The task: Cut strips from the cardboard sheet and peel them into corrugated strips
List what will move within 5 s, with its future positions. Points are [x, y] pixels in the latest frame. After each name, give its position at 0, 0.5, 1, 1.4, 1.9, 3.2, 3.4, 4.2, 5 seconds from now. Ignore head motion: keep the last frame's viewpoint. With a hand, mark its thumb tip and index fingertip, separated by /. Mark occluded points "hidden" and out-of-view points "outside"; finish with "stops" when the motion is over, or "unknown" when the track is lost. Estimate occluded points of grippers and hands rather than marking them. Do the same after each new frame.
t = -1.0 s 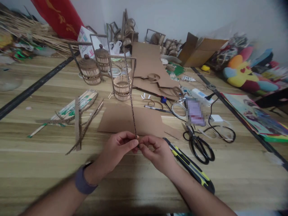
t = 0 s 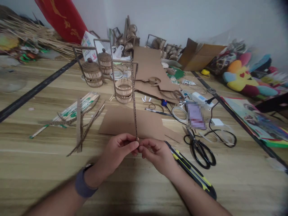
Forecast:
long thin cardboard strip: [135, 105] [135, 106] [144, 111] [155, 110] [141, 126] [142, 126] [141, 127] [140, 126] [145, 127]
left hand: [139, 143]/[138, 144] [140, 143]/[139, 143] [140, 147]/[141, 150] [137, 148]/[139, 152] [137, 148]/[137, 154] [140, 150]/[138, 157] [141, 148]/[137, 154] [141, 146]/[138, 158] [144, 144]/[143, 154]
right hand: [139, 147]/[137, 152] [142, 148]/[140, 153] [144, 146]/[143, 150] [144, 147]/[142, 153] [144, 149]/[146, 153] [147, 144]/[146, 148] [147, 145]/[146, 149] [145, 146]/[141, 147] [145, 147]/[141, 149]

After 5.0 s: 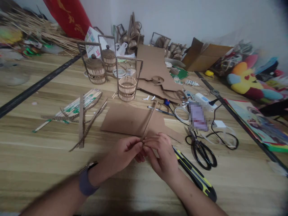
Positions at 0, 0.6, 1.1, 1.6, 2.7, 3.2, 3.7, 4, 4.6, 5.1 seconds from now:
long thin cardboard strip: [148, 126] [146, 129] [145, 130] [145, 132] [142, 134] [142, 137] [143, 137] [144, 139] [142, 136] [145, 137]
left hand: [147, 142]/[145, 152] [144, 146]/[144, 155] [147, 144]/[146, 151] [144, 146]/[144, 154] [145, 146]/[144, 155] [147, 146]/[145, 154] [146, 146]/[144, 158] [148, 148]/[146, 155] [148, 145]/[147, 153] [145, 149]/[145, 155]
right hand: [147, 146]/[143, 147] [150, 142]/[147, 143] [148, 144]/[145, 145] [150, 141]/[147, 142] [148, 144]/[144, 144] [149, 144]/[146, 145] [150, 143]/[145, 145] [152, 143]/[148, 144] [148, 146]/[144, 146] [152, 140]/[150, 142]

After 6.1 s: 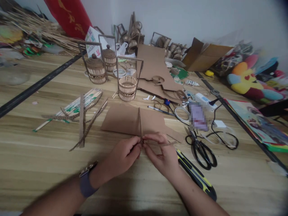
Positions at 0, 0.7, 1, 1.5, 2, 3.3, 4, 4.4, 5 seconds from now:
long thin cardboard strip: [141, 137] [139, 131] [138, 132] [140, 134] [142, 136] [142, 132] [144, 138] [142, 139] [142, 140]
black scissors: [198, 148] [198, 148] [198, 146] [169, 161] [162, 159] [160, 149] [162, 141] stops
left hand: [141, 144]/[138, 154] [137, 138]/[136, 148] [139, 137]/[142, 141] [140, 139]/[142, 145] [141, 142]/[137, 154] [141, 141]/[141, 145] [141, 148]/[142, 154] [146, 149]/[143, 151] [141, 147]/[136, 157]
right hand: [146, 143]/[144, 139] [177, 142]/[175, 141] [199, 150]/[199, 141] [159, 164]/[159, 143] [155, 161]/[155, 142] [143, 139]/[143, 137] [149, 142]/[145, 144] [148, 144]/[144, 144] [147, 144]/[144, 146]

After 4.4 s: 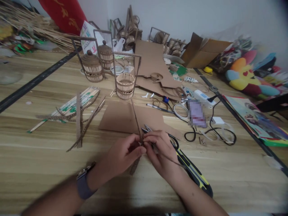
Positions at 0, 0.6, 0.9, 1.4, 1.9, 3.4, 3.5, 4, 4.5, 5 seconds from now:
long thin cardboard strip: [141, 138] [141, 139] [140, 139] [141, 139] [142, 141] [141, 140] [142, 140] [139, 154] [139, 142] [138, 147]
left hand: [145, 148]/[142, 149] [140, 145]/[135, 155] [140, 142]/[136, 153] [141, 144]/[141, 150] [143, 145]/[143, 152] [141, 142]/[142, 148] [141, 143]/[142, 152] [145, 144]/[147, 149] [141, 144]/[142, 154] [144, 147]/[144, 152]
right hand: [147, 142]/[143, 143] [146, 143]/[143, 145] [144, 144]/[143, 142] [145, 143]/[141, 145] [148, 139]/[148, 145] [145, 144]/[140, 144] [146, 144]/[140, 145] [147, 140]/[144, 144] [145, 145]/[140, 148] [146, 139]/[147, 146]

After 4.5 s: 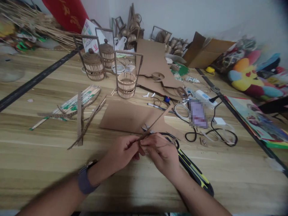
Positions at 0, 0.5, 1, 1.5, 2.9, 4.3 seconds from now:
long thin cardboard strip: [139, 141] [139, 146] [139, 145] [138, 148] [137, 143] [135, 148]
left hand: [141, 144]/[142, 153] [144, 146]/[144, 151] [146, 146]/[145, 154] [146, 147]/[144, 158] [143, 140]/[145, 146] [145, 144]/[146, 152]
right hand: [145, 144]/[140, 147] [147, 139]/[147, 145] [146, 140]/[146, 146] [151, 138]/[150, 143] [145, 141]/[144, 143] [151, 136]/[149, 139]

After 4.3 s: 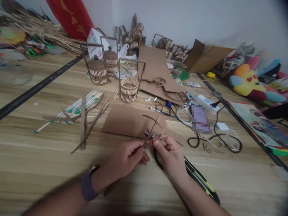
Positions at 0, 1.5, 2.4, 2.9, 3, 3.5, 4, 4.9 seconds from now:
long thin cardboard strip: [137, 153] [137, 155] [136, 159] [133, 162] [132, 168] [129, 169] [128, 173] [129, 174]
left hand: [147, 149]/[148, 157] [148, 146]/[148, 152] [147, 144]/[149, 151] [148, 149]/[148, 154] [148, 146]/[148, 151] [149, 148]/[147, 158] [147, 146]/[148, 154] [148, 148]/[149, 153]
right hand: [154, 141]/[152, 144] [152, 144]/[150, 145] [148, 148]/[145, 147] [153, 143]/[150, 142] [152, 145]/[149, 146] [155, 141]/[152, 142] [150, 145]/[146, 145] [149, 146]/[146, 147]

